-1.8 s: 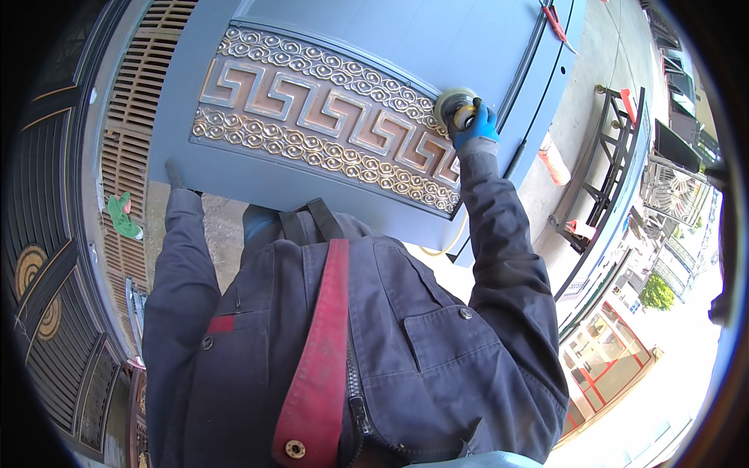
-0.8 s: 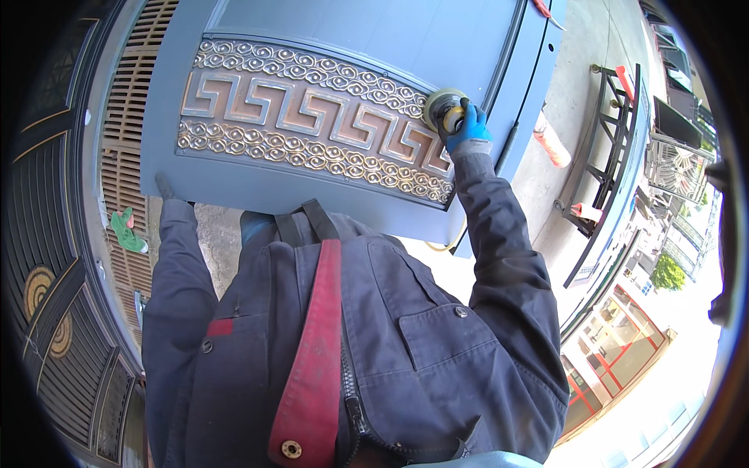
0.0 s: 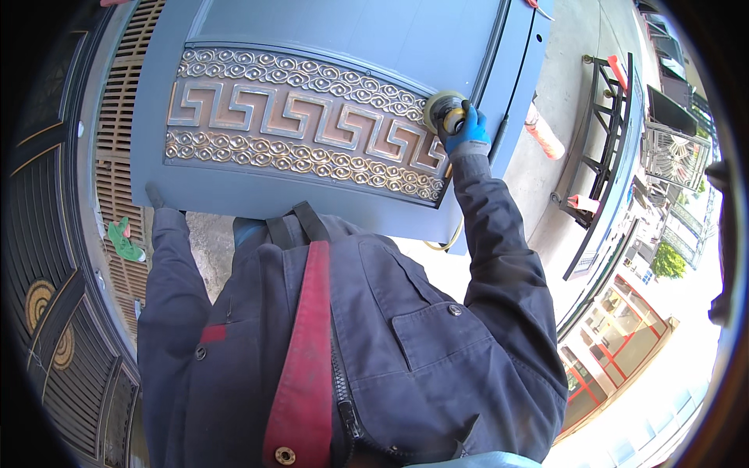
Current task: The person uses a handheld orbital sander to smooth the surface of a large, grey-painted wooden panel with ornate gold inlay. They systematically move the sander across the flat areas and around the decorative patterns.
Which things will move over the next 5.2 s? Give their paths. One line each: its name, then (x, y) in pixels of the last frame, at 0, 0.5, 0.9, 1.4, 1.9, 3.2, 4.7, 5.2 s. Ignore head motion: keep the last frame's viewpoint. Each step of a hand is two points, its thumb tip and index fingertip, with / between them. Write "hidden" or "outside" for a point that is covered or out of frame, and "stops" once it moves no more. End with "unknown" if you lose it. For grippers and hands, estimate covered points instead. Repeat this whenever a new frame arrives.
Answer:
yellow and black orbital sander: (447, 113) (490, 122) (451, 117) (452, 109) (447, 112) (453, 108) (428, 107) (385, 162)
left hand: (169, 170)/(170, 168) (152, 177)/(164, 164) (148, 183)/(164, 168) (149, 180)/(162, 166) (145, 182)/(161, 166) (145, 180)/(164, 164) (148, 179)/(169, 164) (157, 192)/(163, 196)
right hand: (440, 126)/(466, 100) (479, 125)/(512, 115) (444, 124)/(470, 103) (442, 120)/(471, 98) (440, 118)/(467, 98) (443, 111)/(476, 97) (420, 115)/(455, 93) (381, 169)/(411, 146)

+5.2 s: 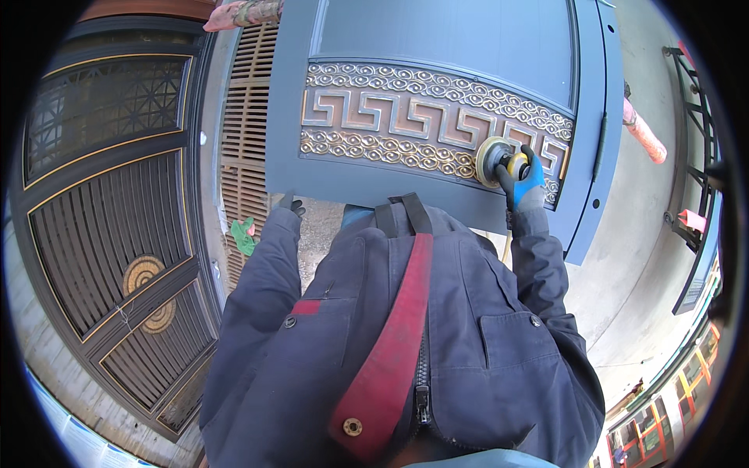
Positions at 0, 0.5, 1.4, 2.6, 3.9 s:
yellow and black orbital sander: (502, 163) (401, 149) (338, 153) (323, 152) (349, 151)
left hand: (289, 188)/(293, 193) (272, 178)/(263, 170) (288, 162)/(292, 147) (300, 167)/(300, 152) (298, 168)/(298, 152)
right hand: (499, 169)/(524, 147) (396, 162)/(419, 129) (328, 161)/(352, 133) (322, 160)/(332, 128) (343, 165)/(360, 131)

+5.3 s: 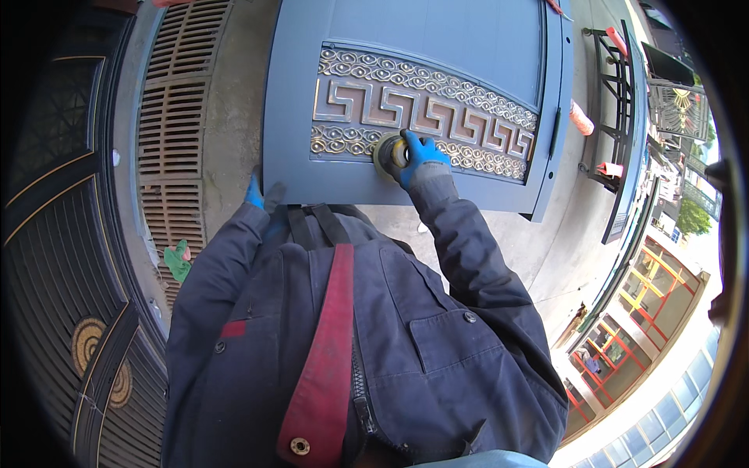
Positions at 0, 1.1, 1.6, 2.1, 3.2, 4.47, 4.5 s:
yellow and black orbital sander: (393, 154) (419, 156) (427, 159) (429, 164) (454, 166) (474, 166) (475, 167)
left hand: (281, 182)/(266, 164) (284, 184)/(267, 164) (268, 185)/(241, 178) (267, 190)/(287, 182) (277, 177)/(293, 169) (267, 185)/(282, 182) (267, 185)/(282, 181)
right hand: (392, 165)/(405, 133) (415, 165)/(432, 137) (424, 167)/(438, 137) (430, 171)/(437, 142) (453, 174)/(464, 146) (469, 172)/(485, 149) (469, 173)/(485, 151)

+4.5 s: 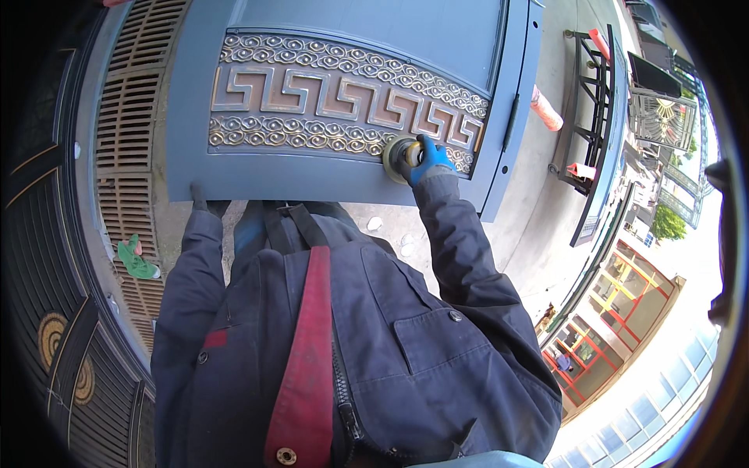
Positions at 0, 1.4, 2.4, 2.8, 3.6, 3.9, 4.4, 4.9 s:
yellow and black orbital sander: (404, 157) (430, 164) (447, 173) (454, 165) (449, 202) (443, 226) (447, 212) (460, 190)
left hand: (190, 179)/(210, 175) (190, 180)/(208, 172) (181, 181)/(204, 173) (183, 178)/(205, 170) (297, 186)/(277, 149) (361, 197)/(368, 164) (285, 173)/(269, 142) (229, 205)/(219, 205)
right hand: (396, 164)/(418, 139) (425, 165)/(447, 147) (443, 168)/(462, 153) (450, 163)/(470, 151) (451, 202)/(467, 185) (444, 227)/(458, 209) (450, 210)/(456, 194) (460, 189)/(473, 172)

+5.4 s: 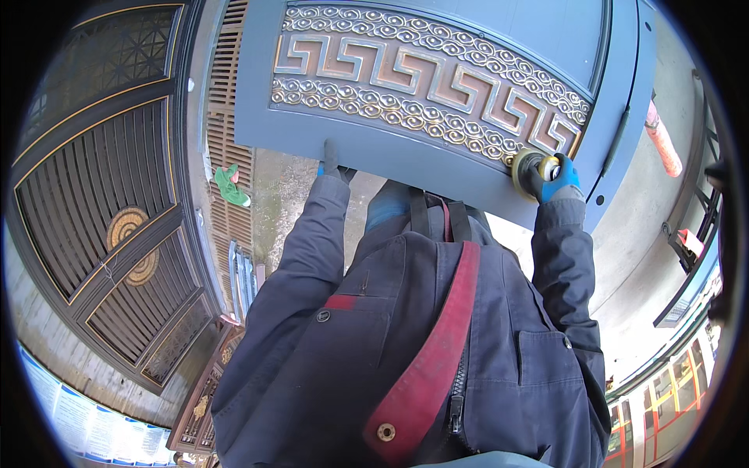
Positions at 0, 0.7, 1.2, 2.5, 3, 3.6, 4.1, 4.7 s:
yellow and black orbital sander: (535, 172) (533, 176) (538, 181) (529, 173) (506, 139) (421, 164) (362, 160) (315, 82)
left hand: (326, 141)/(332, 137) (326, 144)/(333, 142) (327, 144)/(335, 142) (327, 145)/(339, 145) (342, 140)/(350, 136) (277, 143)/(271, 119) (291, 148)/(297, 123) (259, 127)/(247, 110)
right hand: (529, 168)/(557, 154) (527, 174)/(555, 164) (533, 176)/(562, 169) (525, 169)/(552, 163) (513, 140)/(522, 116) (423, 181)/(447, 152) (361, 176)/(390, 141) (307, 100)/(330, 63)

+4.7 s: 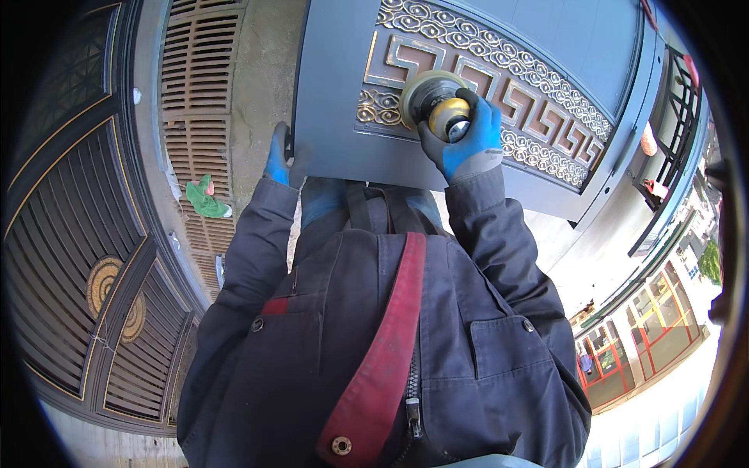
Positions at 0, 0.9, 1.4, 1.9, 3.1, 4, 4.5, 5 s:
yellow and black orbital sander: (439, 109) (399, 99) (401, 94) (410, 94) (453, 106) (461, 118) (478, 121) (475, 123)
left hand: (309, 146)/(278, 122) (331, 134)/(302, 107) (331, 134)/(301, 108) (332, 133)/(303, 111) (330, 133)/(310, 108) (315, 131)/(300, 108) stops
right hand: (425, 128)/(464, 93) (386, 123)/(417, 80) (386, 117)/(424, 79) (395, 119)/(428, 82) (439, 130)/(469, 96) (447, 138)/(477, 105) (464, 144)/(492, 112) (465, 144)/(491, 111)

